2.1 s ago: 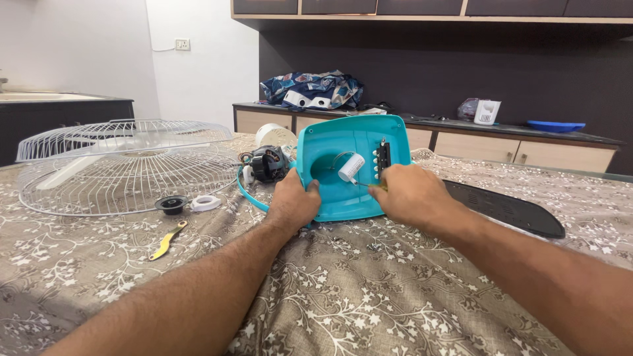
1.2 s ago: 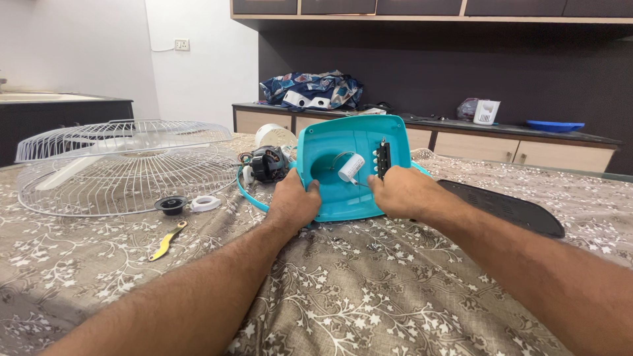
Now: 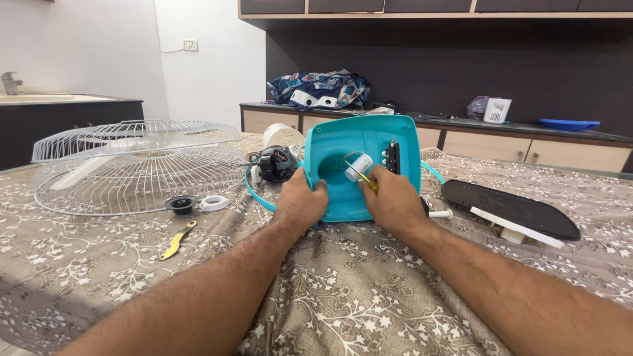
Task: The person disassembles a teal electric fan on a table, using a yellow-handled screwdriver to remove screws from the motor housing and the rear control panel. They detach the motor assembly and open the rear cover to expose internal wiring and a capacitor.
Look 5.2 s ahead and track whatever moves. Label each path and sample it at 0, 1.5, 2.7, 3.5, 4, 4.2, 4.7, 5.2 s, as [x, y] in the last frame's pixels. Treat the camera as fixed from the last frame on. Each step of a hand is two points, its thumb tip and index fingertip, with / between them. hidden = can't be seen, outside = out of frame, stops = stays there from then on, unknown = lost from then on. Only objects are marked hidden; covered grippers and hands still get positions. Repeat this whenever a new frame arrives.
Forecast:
left hand: [322, 181]/[314, 175] [323, 183]/[313, 178] [322, 184]/[312, 178] [340, 151]/[330, 125] [350, 166]/[345, 155] [350, 171]/[340, 157] [353, 178]/[343, 161] [354, 180]/[345, 165]

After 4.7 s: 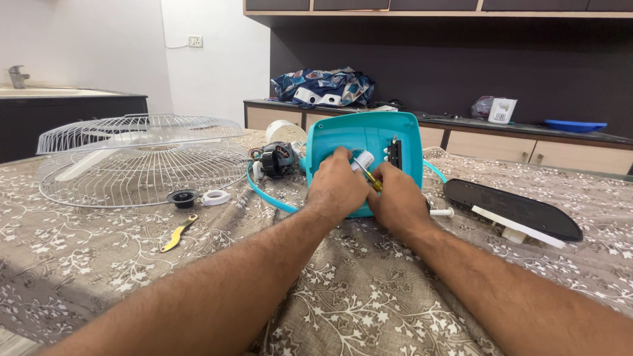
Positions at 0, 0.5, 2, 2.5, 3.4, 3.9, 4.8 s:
yellow-handled screwdriver: [373, 180] [374, 181] [451, 168] [447, 175] [432, 166] [423, 141] [417, 141]
white cylindrical capacitor: [363, 160] [364, 160] [361, 159] [361, 145] [344, 209] stops
left hand: [357, 173]/[347, 156] [358, 176]/[349, 161] [360, 166]/[347, 155] [351, 140]/[350, 138] [385, 181]/[387, 161] [389, 156]/[382, 124] [383, 155]/[392, 135]
right hand: [365, 185]/[376, 178] [365, 186]/[375, 177] [437, 171]/[441, 181] [433, 175]/[440, 188] [431, 169]/[422, 177] [428, 145]/[423, 148] [427, 141]/[428, 151]

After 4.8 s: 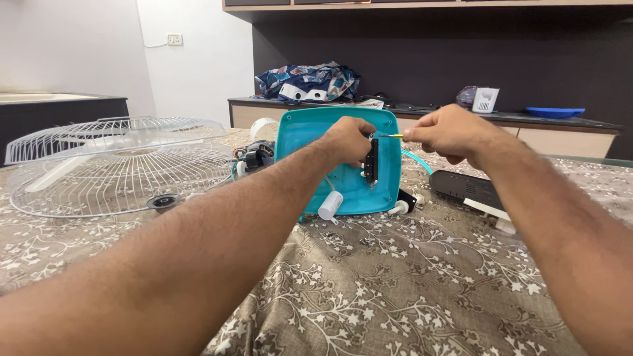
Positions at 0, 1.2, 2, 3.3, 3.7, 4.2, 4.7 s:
yellow-handled screwdriver: [398, 135] [393, 141] [391, 137] [381, 137] stops
right hand: [407, 134]/[409, 144] [399, 139]/[403, 166] [389, 132]/[403, 159] [387, 141]/[399, 141] [387, 141]/[401, 146] [387, 137]/[413, 154] [388, 142]/[406, 145]

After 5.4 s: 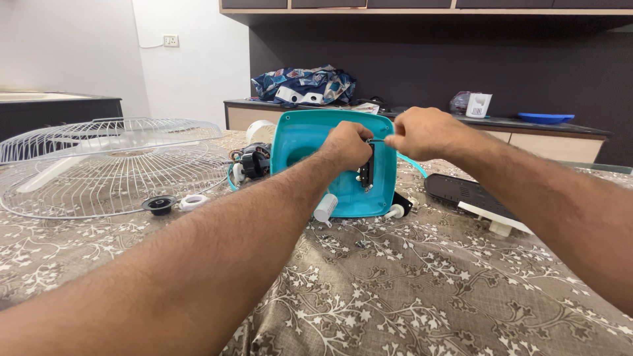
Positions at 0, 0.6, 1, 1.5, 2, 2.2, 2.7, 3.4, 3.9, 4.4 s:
yellow-handled screwdriver: [381, 140] [378, 140] [399, 142] [414, 160] [420, 146] [411, 137] [385, 190] [382, 196] [377, 191] [386, 200]
left hand: [366, 151]/[370, 137] [367, 151]/[369, 137] [363, 144]/[370, 135] [385, 135]/[378, 135] [387, 170]/[381, 171] [371, 137]/[370, 119] [357, 176]/[374, 140] [367, 132]/[358, 91] [358, 158]/[346, 109] [355, 157]/[347, 111]
right hand: [387, 139]/[403, 146] [383, 138]/[402, 149] [394, 148]/[409, 167] [412, 166]/[411, 183] [422, 152]/[409, 163] [418, 143]/[407, 153] [389, 187]/[402, 210] [385, 192]/[395, 223] [379, 195]/[397, 212] [386, 188]/[377, 208]

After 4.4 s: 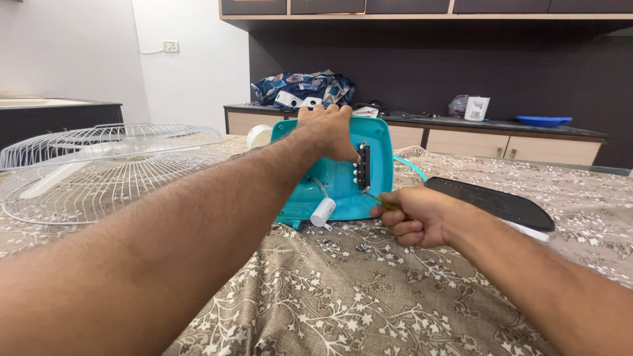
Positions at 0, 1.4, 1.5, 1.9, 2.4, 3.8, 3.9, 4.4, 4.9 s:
yellow-handled screwdriver: [386, 205] [374, 196] [374, 196] [370, 196] [388, 203] [384, 207] [384, 206] [373, 197] [380, 196]
right hand: [385, 193]/[377, 213] [379, 197]/[386, 222] [379, 198]/[388, 221] [387, 212]/[394, 214] [387, 195]/[381, 209] [387, 201]/[383, 217] [385, 201]/[382, 214] [373, 203]/[394, 214] [383, 194]/[389, 224]

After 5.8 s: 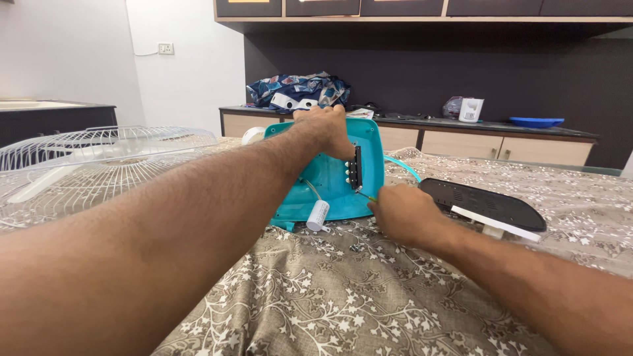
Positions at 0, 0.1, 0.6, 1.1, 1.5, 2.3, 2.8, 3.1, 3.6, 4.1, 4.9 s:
right hand: [368, 206]/[388, 216] [371, 198]/[387, 218] [373, 200]/[386, 221] [368, 197]/[390, 215] [375, 197]/[382, 223] [381, 196]/[377, 220] [369, 205]/[386, 214] [374, 199]/[380, 216] [375, 198]/[377, 215] [376, 196]/[371, 220] [373, 199]/[371, 218]

